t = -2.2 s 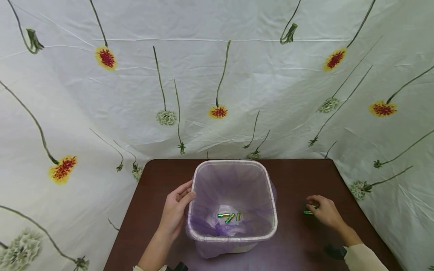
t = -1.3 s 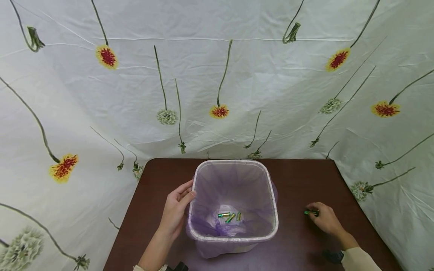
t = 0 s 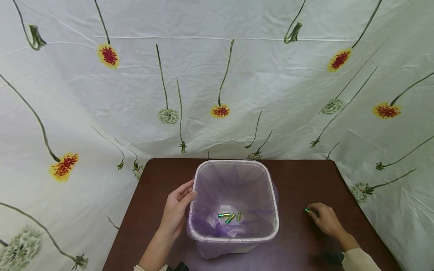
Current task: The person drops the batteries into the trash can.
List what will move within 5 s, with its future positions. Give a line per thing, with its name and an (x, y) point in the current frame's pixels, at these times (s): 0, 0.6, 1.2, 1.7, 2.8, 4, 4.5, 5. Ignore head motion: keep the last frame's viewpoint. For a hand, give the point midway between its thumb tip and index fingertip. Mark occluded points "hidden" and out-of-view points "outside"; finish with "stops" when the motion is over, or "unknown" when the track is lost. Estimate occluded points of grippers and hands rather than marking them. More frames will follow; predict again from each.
green and gold battery: (310, 212) (313, 205) (311, 200) (306, 192) (285, 175) (256, 165) (244, 170) (235, 201)
right hand: (298, 211) (300, 204) (299, 199) (294, 192) (275, 175) (245, 167) (234, 172) (232, 166)

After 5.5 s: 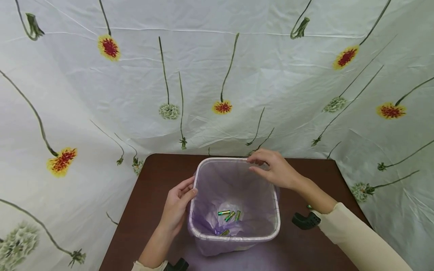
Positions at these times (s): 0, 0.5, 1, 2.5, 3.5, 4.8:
right hand: (240, 166) (252, 168) (267, 169) (300, 184) (317, 206) (318, 218)

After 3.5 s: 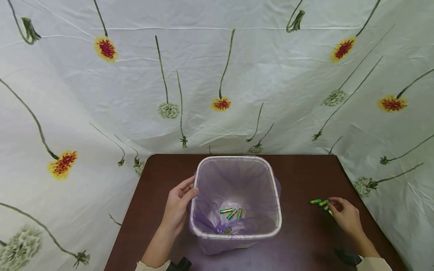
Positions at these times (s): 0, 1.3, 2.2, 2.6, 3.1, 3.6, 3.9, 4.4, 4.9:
green and gold battery: (331, 213) (330, 215) (332, 210) (327, 204) (321, 199) (312, 189) (308, 184) (300, 175) (286, 167)
right hand: (319, 202) (320, 214) (322, 209) (316, 203) (308, 197) (300, 188) (296, 183) (289, 174) (275, 167)

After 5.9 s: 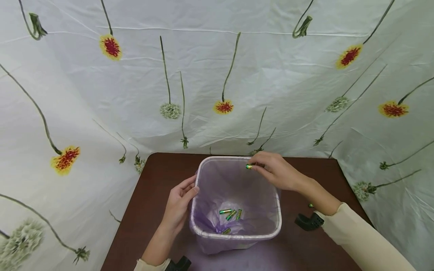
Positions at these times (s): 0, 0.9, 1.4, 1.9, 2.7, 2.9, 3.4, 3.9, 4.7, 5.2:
green and gold battery: (251, 166) (217, 223) stops
right hand: (241, 168) (249, 170) (267, 171) (284, 174) (302, 185) (309, 190) (322, 201) (325, 215) (323, 215) (327, 212)

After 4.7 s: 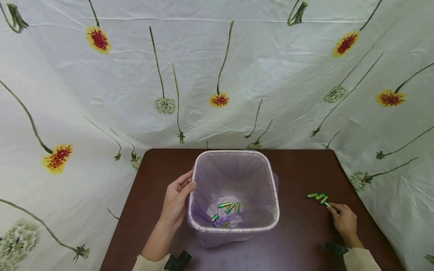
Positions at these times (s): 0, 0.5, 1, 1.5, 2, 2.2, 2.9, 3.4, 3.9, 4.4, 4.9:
green and gold battery: (330, 206) (333, 204) (334, 201) (331, 197) (328, 192) (326, 190) (320, 183) (318, 177) (320, 169) (319, 162) (317, 158)
right hand: (320, 206) (324, 203) (325, 201) (321, 196) (318, 192) (316, 190) (310, 183) (308, 178) (310, 170) (308, 164) (306, 159)

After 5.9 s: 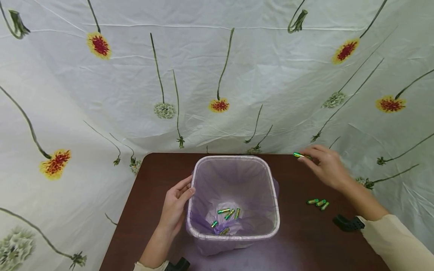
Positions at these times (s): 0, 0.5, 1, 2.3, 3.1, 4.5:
green and gold battery: (300, 156) (280, 152) (262, 154) (231, 219) stops
right hand: (289, 158) (269, 155) (253, 157) (254, 163) (279, 168) (305, 180)

